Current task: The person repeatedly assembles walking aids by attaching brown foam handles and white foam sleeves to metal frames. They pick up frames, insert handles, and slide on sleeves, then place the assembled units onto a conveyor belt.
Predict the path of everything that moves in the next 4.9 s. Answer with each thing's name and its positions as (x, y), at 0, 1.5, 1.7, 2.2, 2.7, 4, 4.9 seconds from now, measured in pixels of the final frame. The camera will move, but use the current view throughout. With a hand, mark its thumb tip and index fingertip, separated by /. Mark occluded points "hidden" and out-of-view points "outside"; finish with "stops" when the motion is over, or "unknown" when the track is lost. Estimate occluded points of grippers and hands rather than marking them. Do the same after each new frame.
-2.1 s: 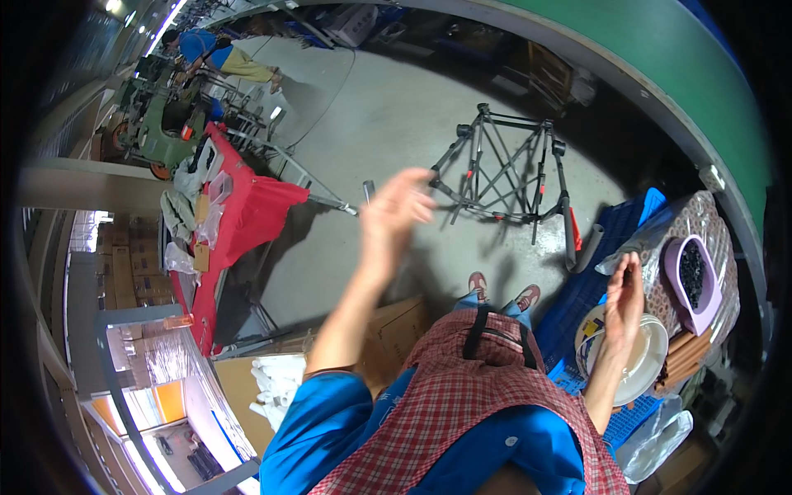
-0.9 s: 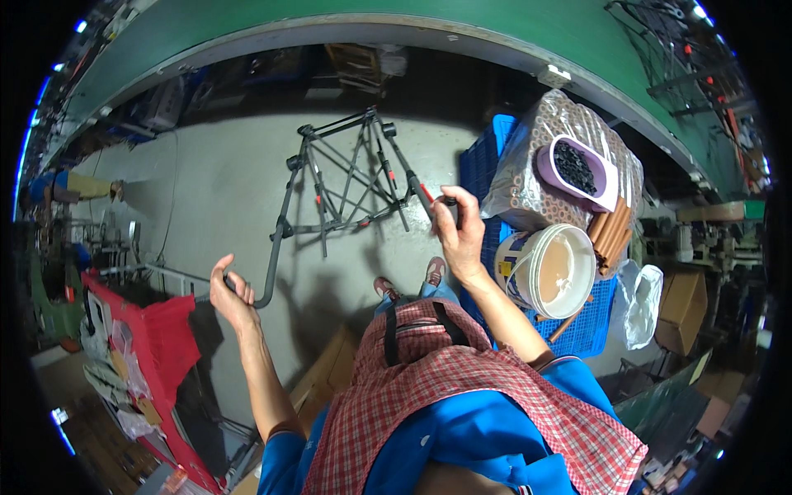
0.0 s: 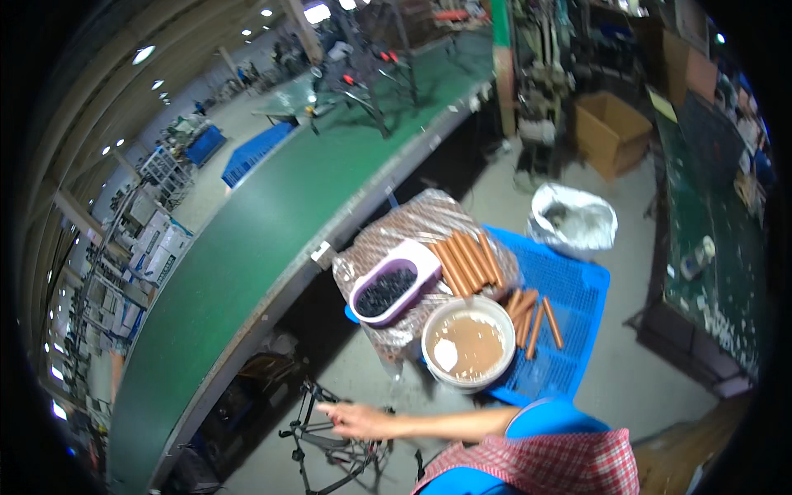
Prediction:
black folding metal frame: (340, 448) (348, 438) (345, 435) (333, 438) (333, 438) (311, 454) (307, 443)
brown foam handle tube: hidden (540, 297) (466, 321) (464, 337) (224, 439) (343, 444) (316, 385)
brown foam handle tube: hidden (542, 296) (461, 325) (468, 330) (282, 484) (300, 442) (293, 401)
left hand: outside (288, 442)/(300, 438) (293, 436)/(306, 432) (290, 437)/(280, 430) (288, 457)/(285, 451) (314, 436)/(325, 433) (301, 397)/(306, 390)
right hand: (336, 431)/(318, 408) (537, 300)/(541, 292) (459, 332)/(463, 324) (470, 339)/(469, 332) (262, 404)/(267, 401) (373, 426)/(366, 437) (337, 367)/(336, 374)

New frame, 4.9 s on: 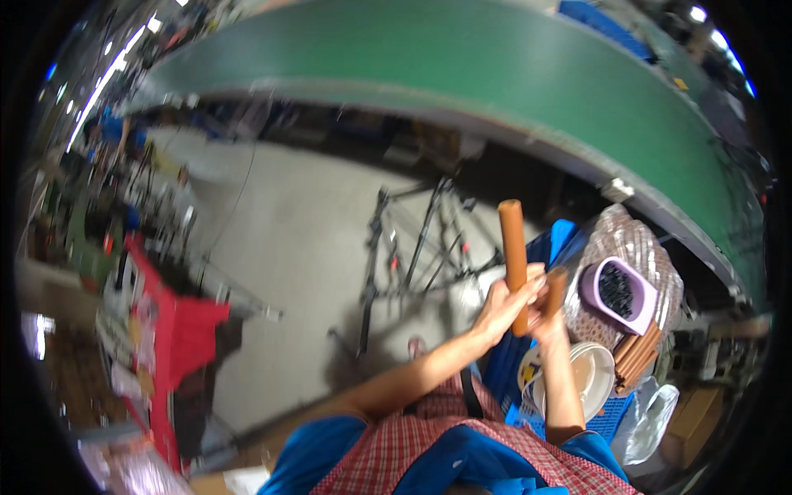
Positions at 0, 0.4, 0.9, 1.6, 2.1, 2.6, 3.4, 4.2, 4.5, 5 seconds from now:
black folding metal frame: (418, 254) (424, 262) (417, 264) (416, 269) (409, 261) (385, 292) (418, 270) (419, 256) stops
brown foam handle tube: (515, 262) (268, 291) (351, 341) (376, 354) (392, 352) (419, 272) (458, 241) (367, 355) stops
white foam sleeve: hidden hidden hidden hidden hidden hidden hidden (330, 459) (425, 462) (576, 402)
white foam sleeve: hidden hidden hidden hidden hidden hidden hidden (315, 456) (404, 454) (579, 388)
left hand: (534, 281)/(535, 274) (274, 278)/(284, 275) (361, 333)/(353, 328) (355, 329)/(373, 348) (346, 325)/(380, 361) (378, 350)/(343, 336) (247, 464)/(253, 467) (313, 472)/(333, 450) (402, 470)/(424, 448) (531, 373)/(535, 371)
right hand: (547, 276)/(533, 272) (394, 327)/(378, 343) (365, 326)/(361, 335) (386, 337)/(380, 340) (384, 332)/(377, 343) (396, 297)/(386, 307) (414, 280)/(400, 294) (337, 442)/(318, 395) (437, 455)/(431, 426) (584, 403)/(598, 400)

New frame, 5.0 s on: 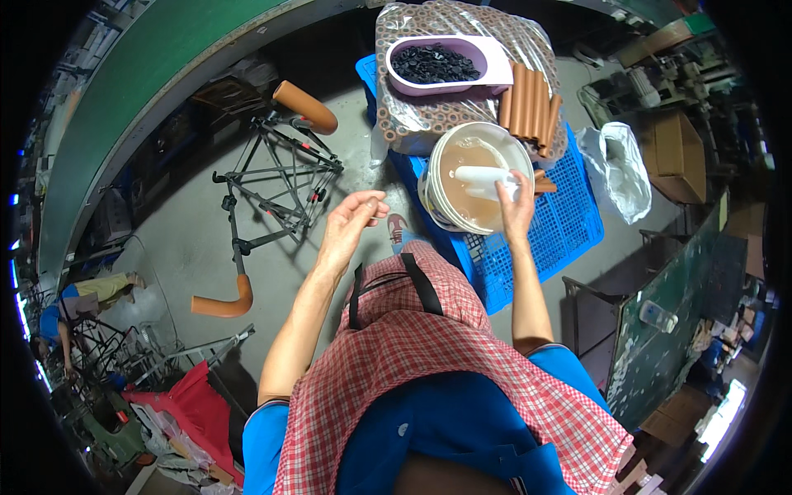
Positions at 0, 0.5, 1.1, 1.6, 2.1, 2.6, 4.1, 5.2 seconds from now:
black folding metal frame: (278, 186) (278, 186) (267, 177) (255, 178) (154, 192) (234, 194) (266, 178) (159, 2)
brown foam handle tube: (229, 303) (229, 303) (229, 303) (229, 303) (238, 293) (246, 283) hidden hidden
white foam sleeve: (493, 191) (492, 173) (287, 7) (316, 127) (309, 90) (309, 90) (309, 90) hidden
white foam sleeve: (483, 176) (474, 166) (322, 178) (343, 161) (142, 238) (171, 293) (278, 336) (278, 336)
left hand: (368, 199)/(380, 194) (428, 175)/(427, 135) (289, 148)/(303, 144) (307, 131)/(331, 120) (132, 228)/(112, 224) (151, 270)/(143, 264) (252, 237)/(255, 237) unknown
right hand: (503, 186)/(518, 173) (504, 166)/(505, 141) outside (301, 115)/(306, 97) (246, 147)/(242, 147) (260, 270)/(269, 290) (314, 136)/(317, 128) unknown

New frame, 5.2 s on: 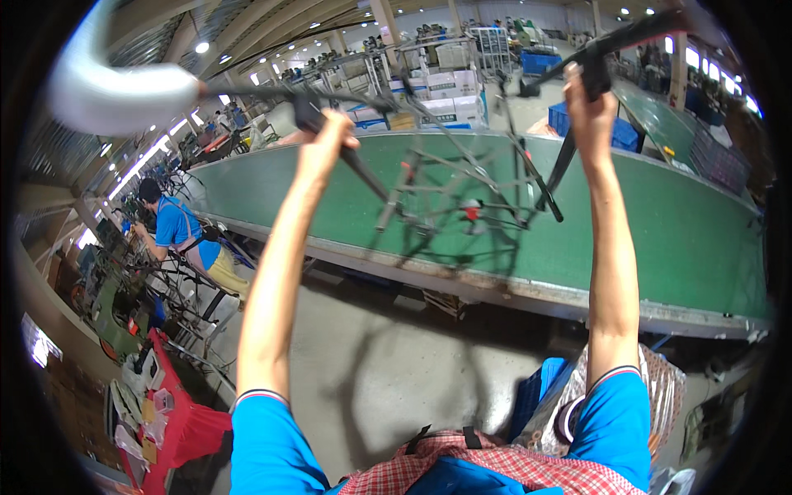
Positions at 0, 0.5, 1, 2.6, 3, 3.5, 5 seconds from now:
black folding metal frame: (458, 183) (615, 202) stops
black folding metal frame: hidden (210, 321) (210, 321) (378, 395) (398, 406) (402, 402) (372, 406)
left hand: (345, 111)/(353, 124) (353, 310)/(352, 309) (228, 361)/(227, 367) (337, 376)/(329, 394) (378, 432)/(368, 452) (410, 419)/(400, 438) (474, 465)/(483, 441)
right hand: (575, 72)/(575, 84) (492, 339)/(491, 345) (439, 373)/(440, 371) (580, 413)/(589, 399) (583, 416)/(590, 409) (592, 418)/(599, 410) (487, 446)/(488, 455)

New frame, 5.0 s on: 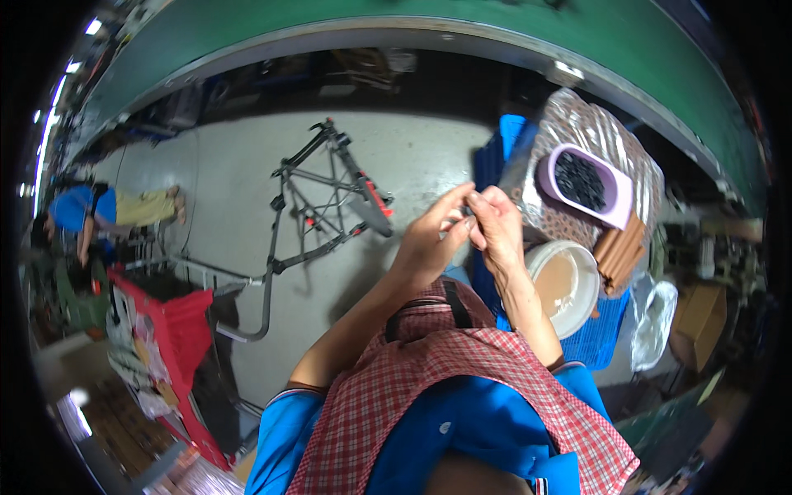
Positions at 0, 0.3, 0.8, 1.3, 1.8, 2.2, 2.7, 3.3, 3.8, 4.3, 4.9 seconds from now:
black folding metal frame: (319, 204) (319, 204) (319, 204) (320, 206) (314, 206) (313, 206) (314, 206) (317, 222) (382, 228) (405, 231) (411, 228)
small black end caps: (468, 210) (397, 245) hidden hidden hidden hidden hidden hidden hidden hidden hidden
left hand: (467, 225)/(467, 190) (392, 260)/(388, 235) (211, 319)/(208, 309) (210, 318)/(222, 311) (217, 315)/(228, 305) (216, 313)/(228, 307) (218, 314)/(231, 310) (214, 319)/(215, 308) (233, 230)/(224, 217) (328, 194)/(336, 192) (324, 198)/(334, 199)
right hand: (475, 196)/(479, 209) (412, 235)/(407, 240) (452, 203)/(445, 197) (370, 176)/(371, 167) (366, 189)/(362, 178) (367, 187)/(362, 176) (368, 208)/(366, 188) (345, 219)/(347, 207) (607, 313)/(606, 308) (580, 302)/(576, 308) (576, 303)/(574, 311)

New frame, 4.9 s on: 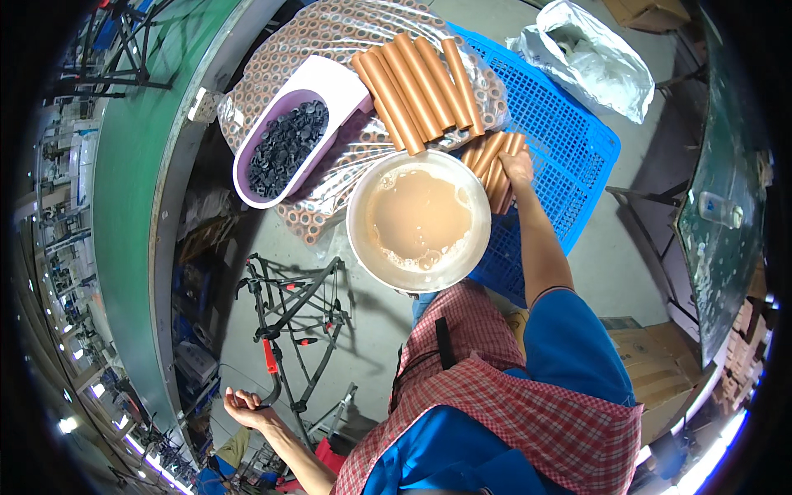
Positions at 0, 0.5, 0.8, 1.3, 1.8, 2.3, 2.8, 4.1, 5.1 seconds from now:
black folding metal frame: (297, 322) (284, 328) (268, 347) (235, 440) (261, 395) (253, 393) (232, 416) (231, 394) (258, 382)
brown foam handle tube: (497, 167) (418, 191) (415, 194) (243, 394) (285, 362) (286, 351) (223, 404) (245, 407) (265, 460)
brown foam handle tube: (509, 173) (407, 224) (399, 240) outside (199, 462) (235, 433) (234, 430) (260, 409) (213, 391)
left hand: (222, 396)/(227, 388) (224, 394)/(230, 385) (228, 395)/(232, 383) (274, 399)/(250, 381) (273, 355)/(280, 349) (285, 345)/(295, 340) (219, 404)/(227, 396) (247, 406)/(253, 403) (256, 457)/(259, 450)
right hand: (502, 151)/(515, 155) (429, 196)/(435, 181) (437, 196)/(440, 178) (252, 419)/(227, 396) (178, 379)/(188, 371) (285, 395)/(276, 370) (274, 364)/(282, 369) (286, 356)/(290, 367) (300, 406)/(314, 410)

